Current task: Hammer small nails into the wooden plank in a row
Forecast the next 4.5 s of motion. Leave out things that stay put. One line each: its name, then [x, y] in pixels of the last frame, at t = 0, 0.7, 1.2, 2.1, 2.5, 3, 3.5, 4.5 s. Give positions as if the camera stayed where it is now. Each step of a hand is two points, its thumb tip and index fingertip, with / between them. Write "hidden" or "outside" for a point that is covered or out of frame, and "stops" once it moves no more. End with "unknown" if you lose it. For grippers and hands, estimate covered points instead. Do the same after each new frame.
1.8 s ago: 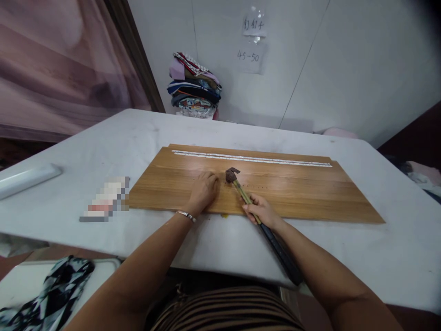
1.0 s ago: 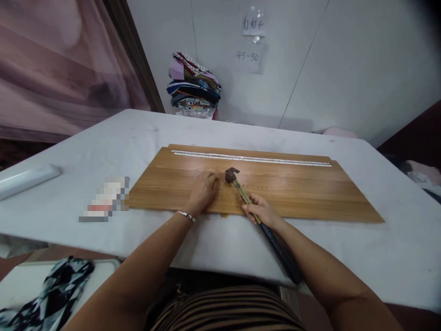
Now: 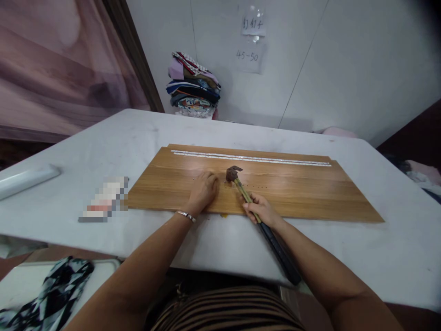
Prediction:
left hand: [216, 181]/[218, 183] [217, 181]/[218, 182] [228, 182]/[228, 181] [229, 181]/[228, 184] [228, 181]/[228, 184] [218, 186]/[220, 185] [218, 188]/[220, 189] [218, 187]/[220, 189]

